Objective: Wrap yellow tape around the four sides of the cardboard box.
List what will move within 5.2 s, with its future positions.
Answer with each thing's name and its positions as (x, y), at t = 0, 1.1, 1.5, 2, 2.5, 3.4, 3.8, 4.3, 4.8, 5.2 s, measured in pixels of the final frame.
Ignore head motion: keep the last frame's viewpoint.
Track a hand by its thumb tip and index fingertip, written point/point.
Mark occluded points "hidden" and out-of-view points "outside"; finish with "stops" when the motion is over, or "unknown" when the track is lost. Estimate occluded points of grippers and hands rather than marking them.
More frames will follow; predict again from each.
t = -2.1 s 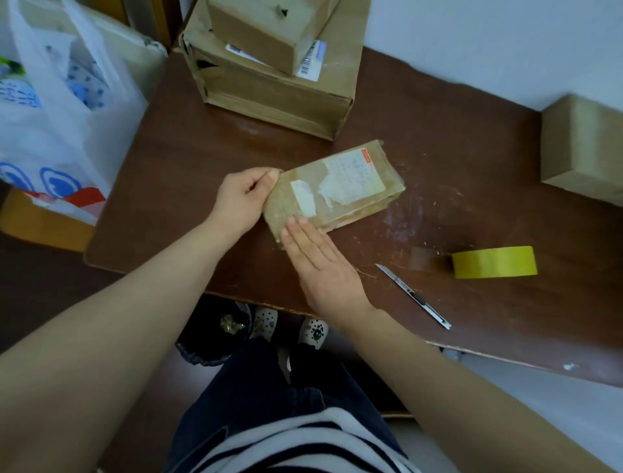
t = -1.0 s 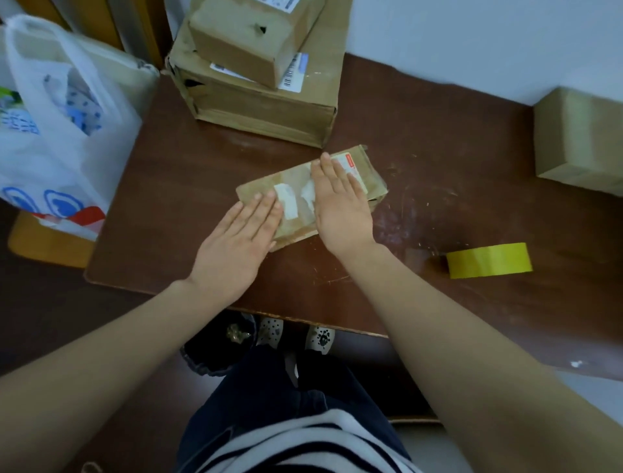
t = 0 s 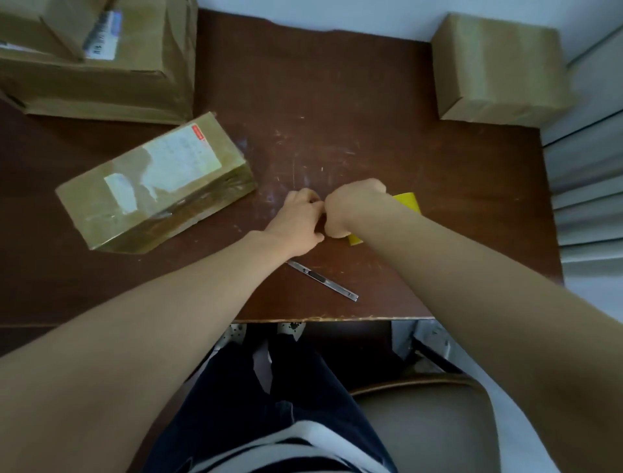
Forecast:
yellowish roll of clear tape: (386, 217) (382, 226) (378, 218) (380, 216) (379, 220) (195, 197) (121, 273) (69, 280) (46, 307) (112, 300)
left hand: (321, 231)/(325, 207) (318, 234)/(327, 198) (342, 218)/(347, 203) (348, 223)/(345, 212) (330, 224)/(333, 225) (102, 207)/(122, 197) (23, 164)/(55, 167) (86, 139)/(88, 154) (83, 142)/(91, 150) (94, 147)/(94, 162)
right hand: (332, 221)/(341, 220) (351, 222)/(364, 220) (352, 222)/(366, 218) (345, 223)/(365, 221) (338, 213)/(347, 222) (174, 159)/(174, 168) (115, 210)/(127, 216) (81, 232)/(129, 215) (90, 260)/(69, 265) (119, 255)/(129, 267)

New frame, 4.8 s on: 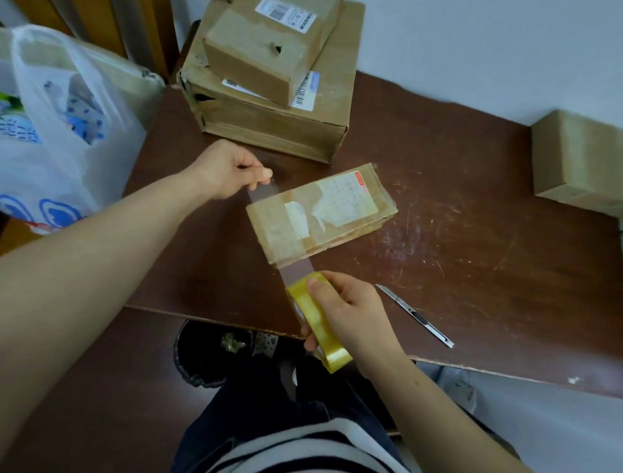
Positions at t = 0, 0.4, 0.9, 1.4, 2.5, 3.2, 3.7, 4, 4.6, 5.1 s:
small cardboard box with torn white label: (321, 215) (321, 215) (321, 215) (322, 212) (282, 226) (274, 206) (267, 207) (279, 215) (278, 238) (267, 225)
yellowish roll of clear tape: (319, 322) (320, 318) (310, 299) (309, 297) (279, 296) (233, 253) (313, 325) (306, 319) (310, 314) (264, 304)
left hand: (271, 170)/(270, 177) (273, 175)/(264, 185) (274, 193)/(275, 199) (277, 205)/(279, 194) (229, 276)/(223, 227) (245, 284)/(204, 220) (248, 277)/(199, 204) (241, 274)/(234, 218) (254, 277)/(238, 241) (273, 304)/(206, 239)
right hand: (308, 281)/(293, 282) (305, 276)/(299, 285) (294, 259)/(296, 270) (296, 261)/(294, 270) (246, 271)/(257, 226) (193, 205)/(210, 235) (274, 279)/(296, 295) (264, 280)/(283, 291) (279, 285)/(277, 291) (208, 256)/(223, 256)

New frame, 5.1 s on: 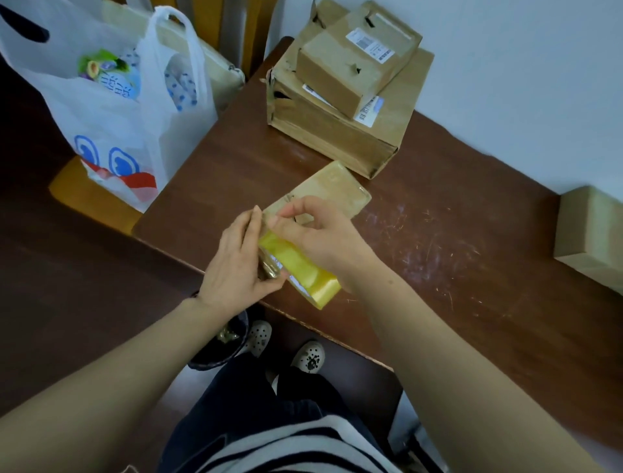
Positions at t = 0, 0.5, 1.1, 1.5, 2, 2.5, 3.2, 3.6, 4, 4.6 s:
small cardboard box with torn white label: (311, 210) (313, 217) (315, 218) (300, 209) (282, 201) (288, 202) (269, 193) (271, 184) (279, 196) (284, 196)
yellowish roll of clear tape: (300, 269) (327, 322) (319, 312) (316, 268) (266, 217) (317, 297) (260, 228) (250, 221) (304, 294) (297, 279)
left hand: (298, 281)/(254, 210) (284, 281)/(257, 202) (287, 273)/(287, 236) (268, 230)/(263, 215) (275, 271)/(218, 195) (278, 262)/(229, 202) (219, 216)/(195, 182) (252, 248)/(211, 182) (253, 253)/(240, 200) (260, 241)/(254, 197)
right hand: (266, 214)/(277, 219) (295, 272)/(308, 279) (286, 270)/(287, 269) (289, 251)/(294, 223) (226, 162)/(242, 173) (290, 256)/(305, 249) (222, 182)/(238, 171) (203, 176)/(236, 167) (271, 253)/(285, 267) (267, 246)/(271, 247)

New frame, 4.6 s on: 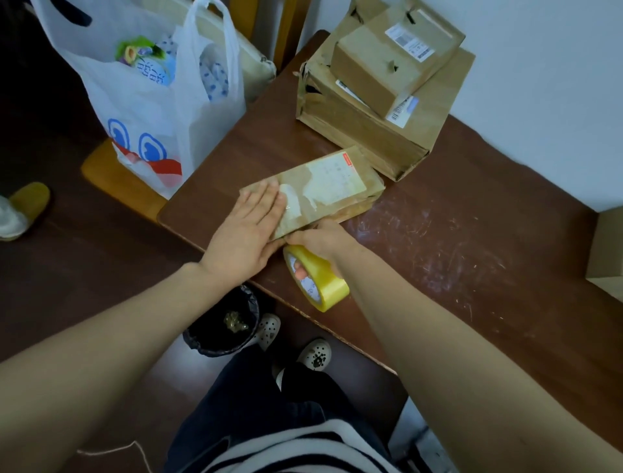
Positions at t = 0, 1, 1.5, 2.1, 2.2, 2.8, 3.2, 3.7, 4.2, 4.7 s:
small cardboard box with torn white label: (311, 194) (355, 225) (360, 223) (368, 223) (368, 223) (368, 223) (368, 223) (398, 249) (410, 248) (407, 249)
yellowish roll of clear tape: (315, 278) (316, 297) (318, 294) (317, 292) (317, 291) (315, 287) (314, 288) (320, 280) (326, 282) (319, 309)
slim silver utility knife: hidden (442, 353) (442, 353) (442, 353) (442, 353) (434, 342) (456, 334) (434, 225) (408, 211) (410, 211)
left hand: (282, 237)/(279, 192) (314, 242)/(309, 200) (309, 249)/(312, 195) (308, 234)/(263, 212) (321, 248)/(301, 256) (319, 242)/(314, 249) (335, 256)/(328, 259) (349, 251)/(342, 247) (359, 242)/(355, 245) (343, 259)/(342, 270)
right hand: (288, 242)/(292, 243) (313, 281)/(303, 267) (316, 272)/(307, 272) (310, 286)/(308, 278) (311, 283)/(308, 274) (427, 343)/(452, 328) (448, 338)/(446, 329) (426, 236)/(425, 235) (354, 219)/(389, 221) (379, 198)/(384, 213)

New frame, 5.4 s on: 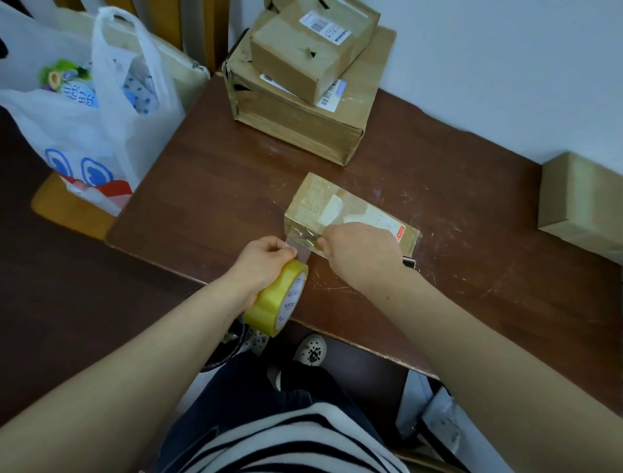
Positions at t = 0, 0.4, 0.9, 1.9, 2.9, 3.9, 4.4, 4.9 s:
small cardboard box with torn white label: (350, 223) (350, 223) (350, 223) (350, 223) (321, 193) (314, 210) stops
yellowish roll of clear tape: (276, 297) (276, 290) (250, 284) (249, 289) (239, 297) (216, 288) (211, 281) (208, 281)
slim silver utility knife: (365, 253) (350, 242) (352, 238) (343, 238) hidden hidden (377, 270) (377, 270)
left hand: (296, 248)/(293, 255) (297, 243)/(294, 249) (285, 248)/(280, 254) (284, 249)/(283, 251) (280, 260)/(281, 265) (223, 233)/(227, 237) (211, 225)/(214, 230) (209, 226)/(207, 233)
right hand: (331, 235)/(331, 244) (338, 236)/(326, 243) (326, 232)/(333, 248) (317, 229)/(316, 236) (302, 226)/(311, 179) (260, 257)/(265, 177) unknown

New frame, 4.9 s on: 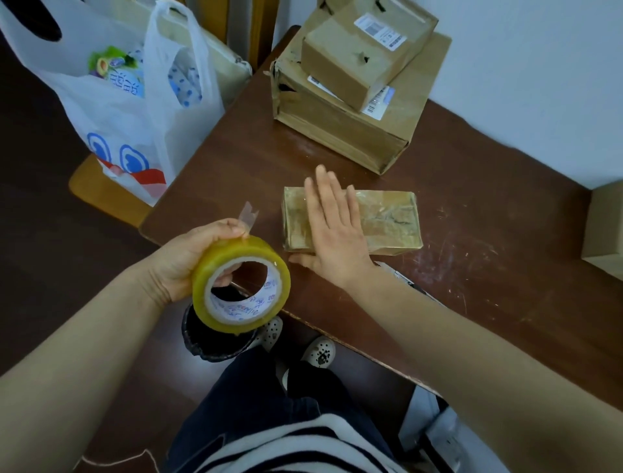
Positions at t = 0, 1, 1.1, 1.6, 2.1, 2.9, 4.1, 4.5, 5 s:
small cardboard box with torn white label: (351, 221) (366, 222) (366, 221) (363, 221) (371, 215) (358, 200) (335, 219) stops
yellowish roll of clear tape: (241, 285) (235, 285) (236, 286) (241, 288) (248, 287) (264, 294) (273, 299) (270, 298) (277, 296)
left hand: (246, 229)/(244, 237) (237, 227)/(237, 235) (238, 228)/(240, 236) (251, 233)/(242, 239) (253, 232)/(252, 238) (278, 238)/(281, 246) (291, 245)/(293, 251) (288, 244)/(291, 250) (301, 246)/(303, 249)
right hand: (292, 254)/(307, 183) (309, 221)/(326, 193) (303, 187)/(322, 153) (322, 245)/(327, 166) (316, 228)/(336, 185) (363, 240)/(380, 169) (312, 239)/(324, 204) (321, 247)/(329, 217) (335, 223)/(323, 218)

